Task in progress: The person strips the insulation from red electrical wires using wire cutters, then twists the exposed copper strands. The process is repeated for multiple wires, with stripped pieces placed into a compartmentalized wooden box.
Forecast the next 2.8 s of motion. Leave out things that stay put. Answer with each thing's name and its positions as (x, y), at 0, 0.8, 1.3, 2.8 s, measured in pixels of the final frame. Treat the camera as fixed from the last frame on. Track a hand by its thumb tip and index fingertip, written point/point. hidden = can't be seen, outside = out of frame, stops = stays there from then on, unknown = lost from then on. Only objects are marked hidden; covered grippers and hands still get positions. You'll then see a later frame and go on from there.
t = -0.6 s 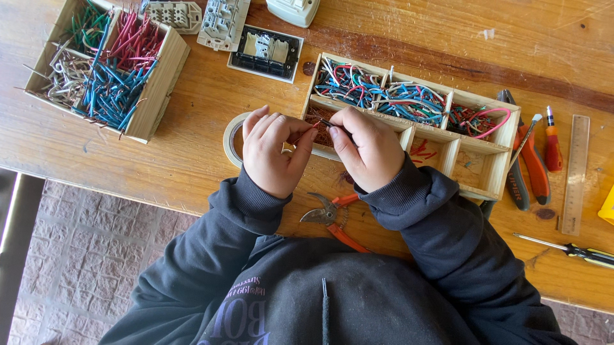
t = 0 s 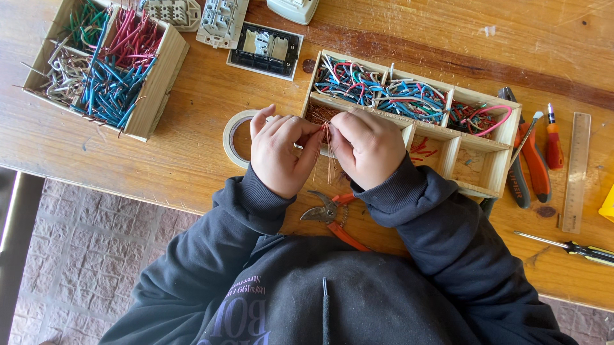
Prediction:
left hand: (322, 132)/(318, 135) (317, 134)/(309, 144) (317, 134)/(307, 145) (312, 130)/(307, 131)

